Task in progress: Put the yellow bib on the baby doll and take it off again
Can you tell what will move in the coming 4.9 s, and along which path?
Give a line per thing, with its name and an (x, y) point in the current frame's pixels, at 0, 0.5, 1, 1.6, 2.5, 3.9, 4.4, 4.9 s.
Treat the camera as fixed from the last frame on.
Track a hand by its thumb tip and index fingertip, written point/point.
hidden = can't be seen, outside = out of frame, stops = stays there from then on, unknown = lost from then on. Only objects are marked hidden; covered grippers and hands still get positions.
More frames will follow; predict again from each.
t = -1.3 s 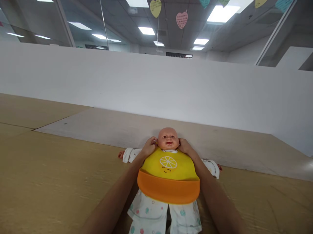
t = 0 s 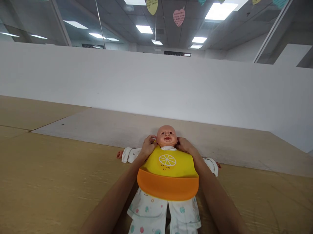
left hand: (156, 145)/(157, 139) (157, 145)/(158, 136) (159, 147)/(159, 136) (158, 144)/(158, 135) (158, 144)/(159, 141) (143, 183)/(145, 170) (136, 180)/(138, 176) unknown
right hand: (175, 146)/(171, 142) (176, 147)/(172, 143) (176, 144)/(173, 141) (179, 143)/(174, 142) (179, 143)/(176, 137) (200, 174)/(193, 172) (202, 177)/(199, 163) (209, 191)/(209, 182)

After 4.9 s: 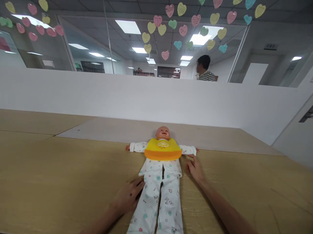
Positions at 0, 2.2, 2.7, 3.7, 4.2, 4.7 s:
right hand: (186, 158)/(188, 157) (199, 152)/(196, 149) stops

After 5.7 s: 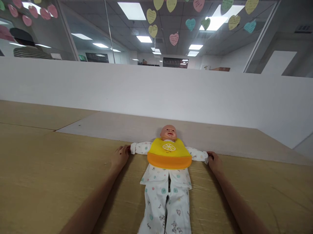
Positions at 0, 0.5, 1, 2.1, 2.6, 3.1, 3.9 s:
yellow bib with orange pocket: (169, 153) (169, 153) (169, 153) (169, 153) (169, 153) (168, 155) (169, 192)
baby doll in white pajamas: (168, 173) (168, 173) (168, 173) (168, 173) (168, 173) (167, 173) (168, 190)
left hand: (126, 149)/(130, 147) (126, 149)/(130, 147) (127, 149)/(130, 147) (141, 141)/(143, 139) (160, 130)/(163, 133) (162, 129)/(165, 129) (159, 147)/(161, 143)
right hand: (210, 157)/(206, 153) (210, 156)/(206, 153) (210, 157)/(206, 153) (196, 143)/(195, 142) (177, 130)/(173, 134) unknown

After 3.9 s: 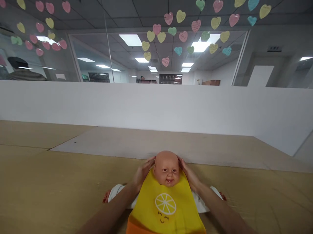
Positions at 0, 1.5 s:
yellow bib with orange pocket: (165, 213) (164, 223)
left hand: (154, 161)/(157, 157) (153, 202)/(154, 186)

